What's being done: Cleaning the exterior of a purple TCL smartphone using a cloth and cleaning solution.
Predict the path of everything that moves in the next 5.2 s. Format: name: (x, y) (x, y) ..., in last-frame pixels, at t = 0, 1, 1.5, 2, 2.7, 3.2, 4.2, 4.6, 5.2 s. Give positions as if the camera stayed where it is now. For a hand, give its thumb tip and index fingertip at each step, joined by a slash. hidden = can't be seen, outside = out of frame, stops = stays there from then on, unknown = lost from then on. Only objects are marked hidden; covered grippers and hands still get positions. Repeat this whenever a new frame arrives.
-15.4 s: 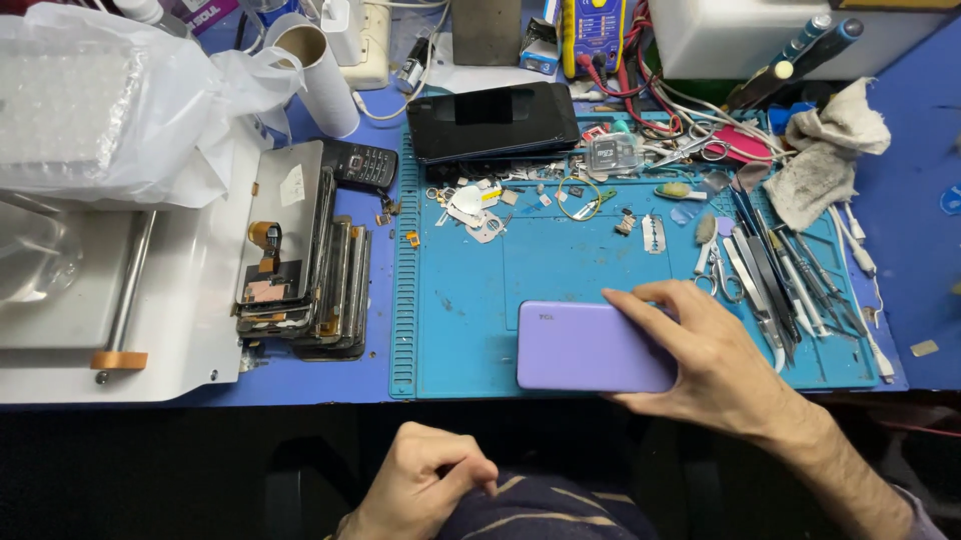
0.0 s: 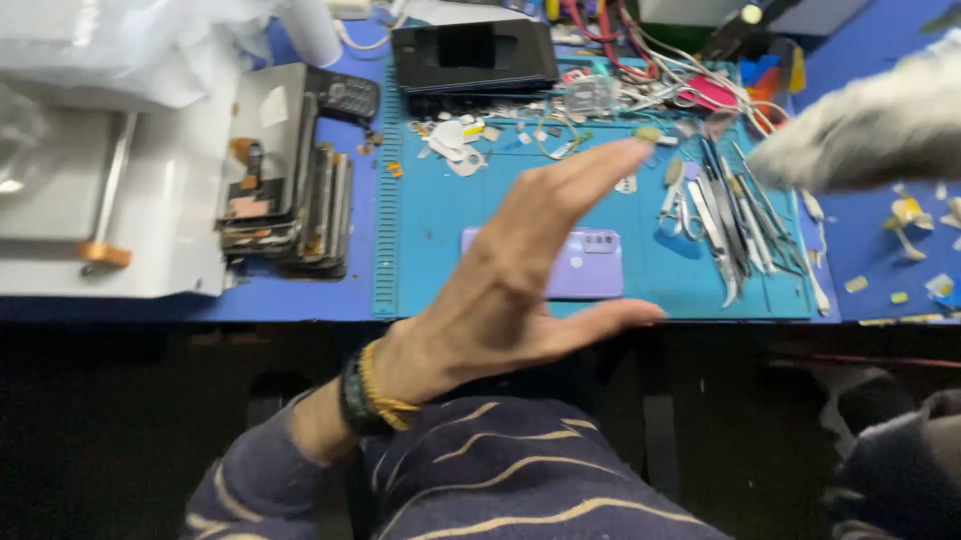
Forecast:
gray-white cleaning cloth: hidden (293, 407) (251, 428) (326, 348) (429, 285) (399, 284) (239, 301) (217, 300) (259, 344)
clear spray bottle: (18, 143) (18, 143) outside (444, 349) (469, 337) (473, 330) (388, 359) (384, 351) outside
left hand: (640, 310)/(624, 162) (318, 444)/(305, 408) (236, 387)/(268, 410) (290, 340)/(320, 344) (438, 295)/(446, 291) (403, 290)/(408, 279) (168, 284)/(217, 341) (150, 290)/(215, 332) (218, 289)/(267, 314)

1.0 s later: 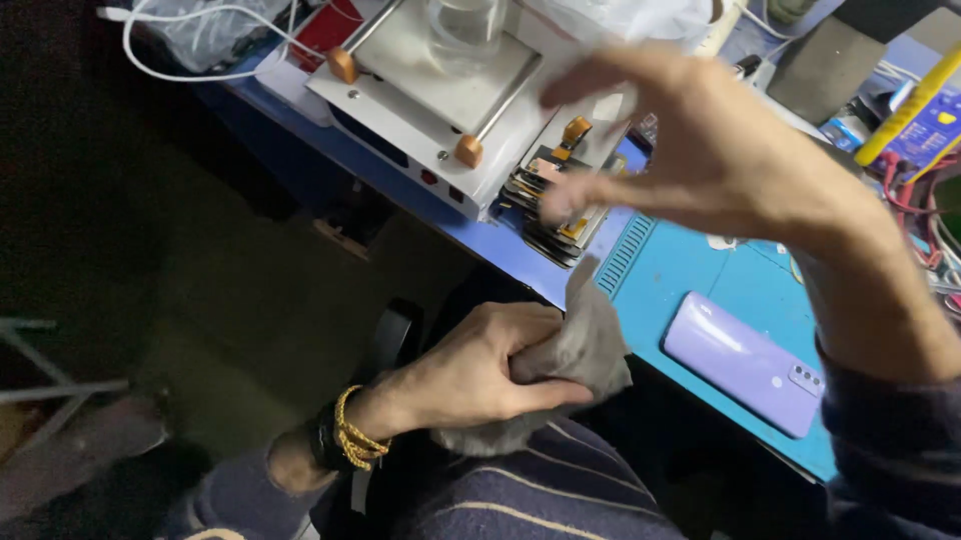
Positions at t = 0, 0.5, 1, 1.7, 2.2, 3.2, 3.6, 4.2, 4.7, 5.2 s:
gray-white cleaning cloth: (568, 360) (496, 345) (570, 317) (638, 312) (619, 295) (597, 249) (584, 237) (565, 287) (608, 238) (813, 348)
clear spray bottle: (466, 30) outside (672, 389) (632, 379) (652, 377) (648, 370) (661, 364) (561, 8) (605, 35) (650, 63)
left hand: (582, 407)/(572, 366) (512, 306)/(507, 338) (560, 294)/(559, 309) (646, 327)/(643, 325) (625, 304)/(623, 294) (567, 201)/(548, 265) (554, 197)/(551, 258) (580, 226)/(574, 265) (597, 193)/(609, 233) (843, 309)/(840, 311)
right hand: (561, 205)/(569, 179) outside (773, 419)/(707, 341) (701, 372)/(687, 351) (708, 362)/(693, 340) (706, 340)/(626, 313) (720, 306)/(634, 305) outside unknown

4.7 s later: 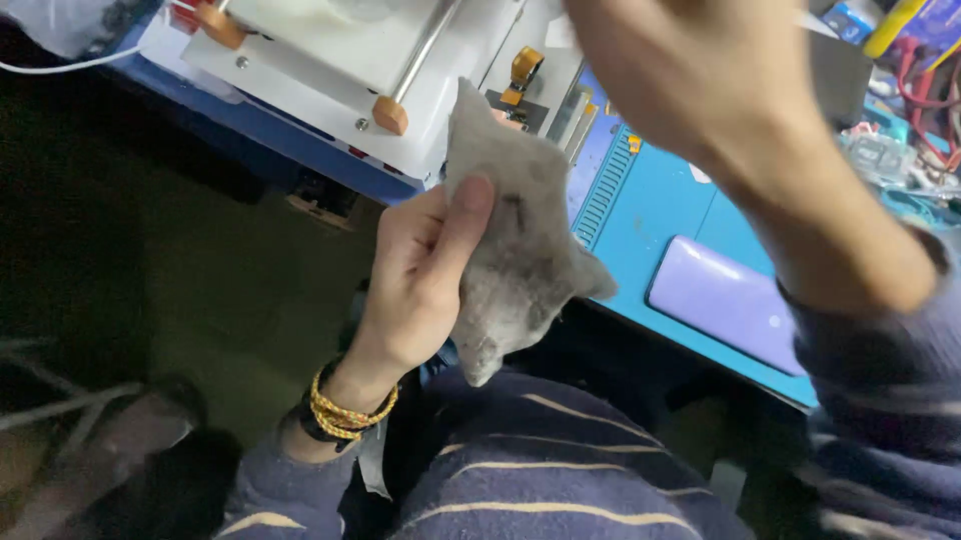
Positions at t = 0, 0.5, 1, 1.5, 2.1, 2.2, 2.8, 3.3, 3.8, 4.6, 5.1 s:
purple TCL smartphone: (728, 305) (728, 305) (728, 305) (728, 305) (738, 336) (734, 333) (736, 339) stops
gray-white cleaning cloth: (514, 240) (776, 319) (846, 477) (818, 459) (804, 386) (780, 363) (799, 379) (787, 364) (801, 378) (791, 370) (799, 381)
clear spray bottle: (441, 4) (503, 30) hidden hidden hidden hidden hidden hidden hidden hidden hidden
left hand: (483, 194)/(521, 230) (797, 280)/(801, 277) (797, 448)/(788, 378) (765, 467)/(756, 456) (741, 368)/(761, 285) stops

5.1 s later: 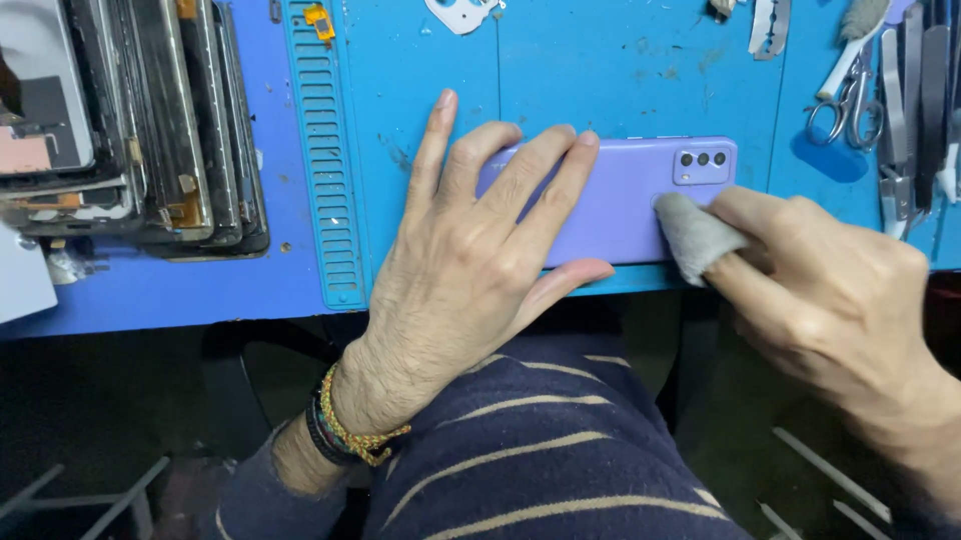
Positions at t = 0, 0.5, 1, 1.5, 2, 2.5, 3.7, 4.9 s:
purple TCL smartphone: (608, 202) (609, 205) (617, 201) (613, 202) (609, 192) (601, 202) (579, 229) (561, 242)
gray-white cleaning cloth: (695, 235) (709, 237) (762, 222) (691, 166) (679, 178) (642, 192) (513, 277) (541, 266)
left hand: (603, 279)/(587, 143) (606, 277)/(589, 142) (610, 275)/(593, 141) (607, 275)/(590, 142) (608, 273)/(587, 136) (606, 288)/(574, 103) (494, 309)/(415, 148) (500, 310)/(445, 172)
right hand: (714, 252)/(696, 229) (734, 256)/(708, 235) (769, 234)/(718, 192) (709, 208)/(695, 171) (713, 236)/(696, 216) (685, 255)/(677, 230) (573, 250)/(548, 227) (571, 290)/(534, 273)

